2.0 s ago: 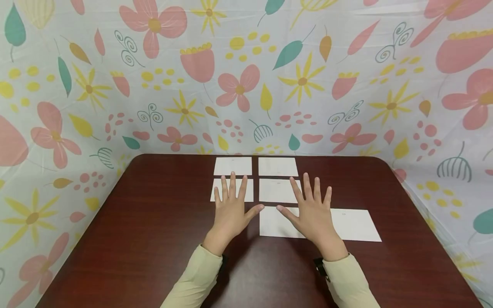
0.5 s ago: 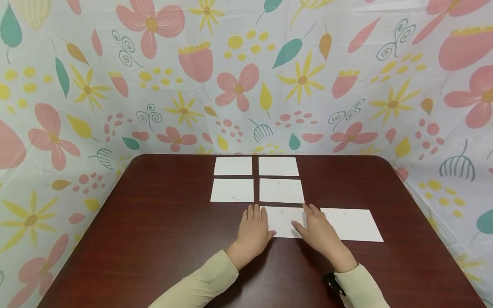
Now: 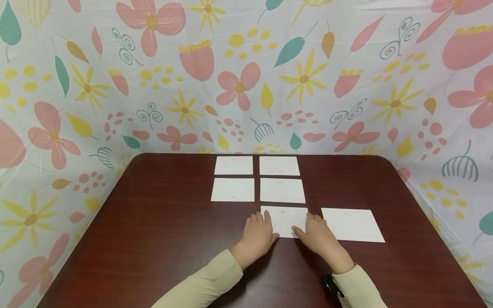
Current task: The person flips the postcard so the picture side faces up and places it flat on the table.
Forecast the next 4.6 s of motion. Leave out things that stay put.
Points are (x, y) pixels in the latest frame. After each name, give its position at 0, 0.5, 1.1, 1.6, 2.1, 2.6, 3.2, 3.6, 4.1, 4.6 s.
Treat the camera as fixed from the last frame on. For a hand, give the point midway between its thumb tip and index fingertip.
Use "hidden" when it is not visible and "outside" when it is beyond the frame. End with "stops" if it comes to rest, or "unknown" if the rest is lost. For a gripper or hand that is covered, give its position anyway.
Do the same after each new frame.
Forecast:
postcard with dark green front: (285, 222) (286, 223) (284, 222) (284, 217) (285, 212) (287, 210) (285, 202) (283, 200) (284, 205) (285, 212)
left hand: (279, 223) (283, 227) (283, 224) (281, 217) (276, 207) (273, 204) (273, 199) (270, 196) (270, 201) (270, 206)
right hand: (310, 222) (309, 222) (307, 221) (309, 215) (317, 208) (318, 203) (320, 201) (320, 202) (319, 207) (318, 211)

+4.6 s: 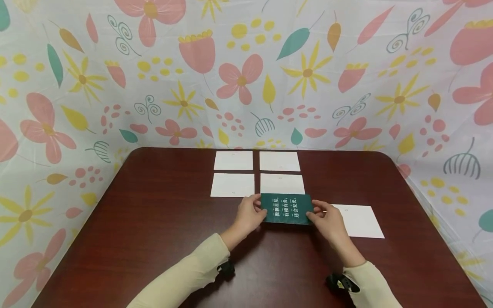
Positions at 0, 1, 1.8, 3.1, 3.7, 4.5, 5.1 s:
white postcard with black lettering: (354, 221) (354, 221) (354, 221) (350, 221) (350, 221) (352, 211) (354, 202)
left hand: (271, 203) (274, 213) (273, 212) (335, 218) (337, 219) (336, 211) (337, 201)
right hand: (319, 208) (315, 218) (315, 217) (381, 216) (380, 216) (383, 205) (391, 195)

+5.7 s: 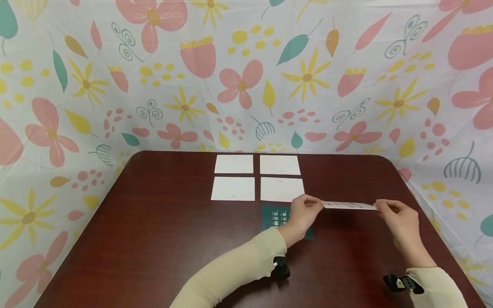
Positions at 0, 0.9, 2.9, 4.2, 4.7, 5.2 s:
white postcard with black lettering: (350, 205) (346, 212) (346, 224) stops
left hand: (331, 203) (327, 209) (332, 220) (240, 180) (223, 179) (222, 182)
right hand: (383, 202) (378, 211) (376, 214) (283, 179) (261, 181) (257, 187)

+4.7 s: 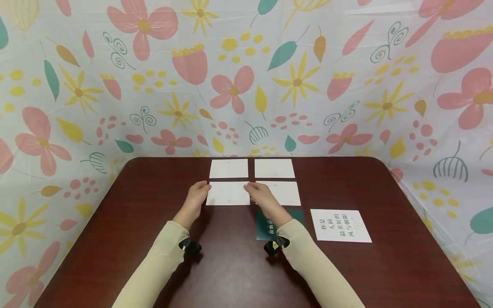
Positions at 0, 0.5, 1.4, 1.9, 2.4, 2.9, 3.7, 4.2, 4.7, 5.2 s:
postcard with dark green front: (228, 193) (228, 193) (225, 191) (223, 189) (221, 185) (221, 180) (220, 180) (222, 183) (227, 189) (227, 193)
left hand: (217, 184) (216, 186) (212, 189) (209, 187) (208, 185) (208, 181) (204, 176) (211, 184) (215, 189) (217, 190)

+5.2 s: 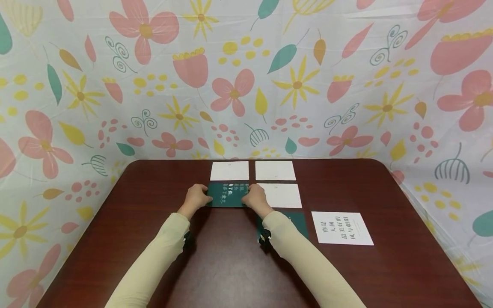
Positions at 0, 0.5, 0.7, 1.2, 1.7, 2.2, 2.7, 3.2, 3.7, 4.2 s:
postcard with pale pink front: (279, 196) (279, 196) (279, 196) (279, 196) (279, 196) (279, 196) (278, 196) (278, 191) (278, 184) (278, 179)
left hand: (217, 193) (218, 193) (218, 193) (219, 189) (252, 189) (266, 191) (265, 190) (265, 189) (264, 182) (266, 176)
right hand: (255, 195) (254, 196) (254, 197) (266, 188) (294, 185) (305, 192) (304, 194) (307, 185) (308, 176) (309, 172)

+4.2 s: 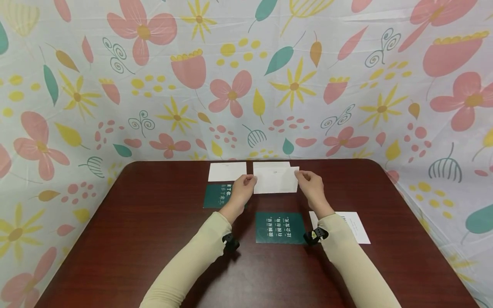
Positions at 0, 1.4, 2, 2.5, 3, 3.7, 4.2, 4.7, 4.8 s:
postcard with pale pink front: (276, 180) (274, 184) (276, 192) (277, 196) stops
left hand: (263, 177) (260, 184) (264, 190) (267, 196) (266, 197) (266, 195) (261, 187) (236, 175) (228, 172)
right hand: (306, 172) (303, 183) (303, 190) (302, 196) (301, 197) (301, 197) (291, 188) (266, 176) (261, 173)

